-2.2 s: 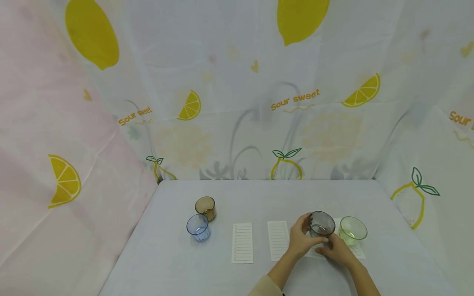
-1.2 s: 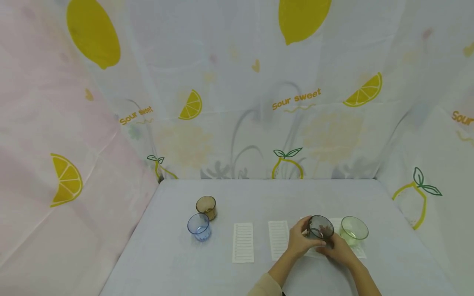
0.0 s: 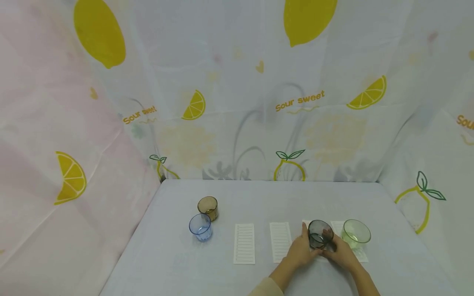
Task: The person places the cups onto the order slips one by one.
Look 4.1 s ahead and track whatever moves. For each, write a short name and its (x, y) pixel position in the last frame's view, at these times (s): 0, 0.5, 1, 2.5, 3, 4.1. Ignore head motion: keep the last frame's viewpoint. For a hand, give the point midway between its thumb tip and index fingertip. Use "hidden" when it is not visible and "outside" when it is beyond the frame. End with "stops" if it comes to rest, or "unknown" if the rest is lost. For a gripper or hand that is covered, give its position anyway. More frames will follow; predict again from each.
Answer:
left hand: (310, 237) (307, 239) (308, 240) (309, 240) (307, 240) (248, 233)
right hand: (318, 243) (317, 245) (317, 244) (319, 245) (319, 245) (329, 241)

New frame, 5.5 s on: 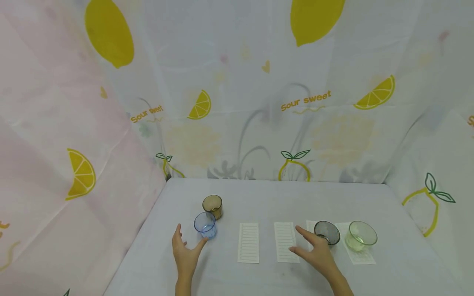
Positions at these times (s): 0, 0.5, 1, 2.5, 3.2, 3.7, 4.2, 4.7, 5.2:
blue glass cup: (206, 225) (206, 225) (206, 225) (206, 224) (205, 224) (202, 228) (203, 223) (207, 219) (218, 218)
left hand: (188, 232) (190, 230) (190, 230) (198, 224) (201, 226) (197, 229) (197, 224) (202, 220) (214, 220)

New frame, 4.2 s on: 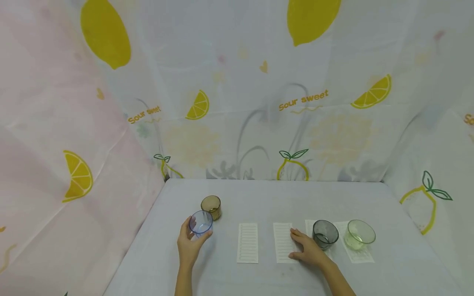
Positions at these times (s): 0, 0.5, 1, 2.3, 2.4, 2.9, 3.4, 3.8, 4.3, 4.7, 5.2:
blue glass cup: (201, 224) (206, 219) (217, 219) (261, 227) (263, 227) (273, 228) (280, 231) (285, 233) (290, 237) stops
left hand: (196, 225) (201, 221) (213, 221) (257, 227) (259, 227) (269, 228) (276, 231) (281, 233) (285, 237) stops

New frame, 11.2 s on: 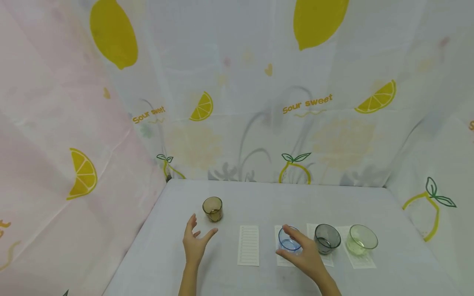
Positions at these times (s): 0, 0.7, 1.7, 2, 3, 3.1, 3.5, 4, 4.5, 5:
left hand: (201, 222) (204, 213) stops
right hand: (276, 241) (254, 244) (251, 250) stops

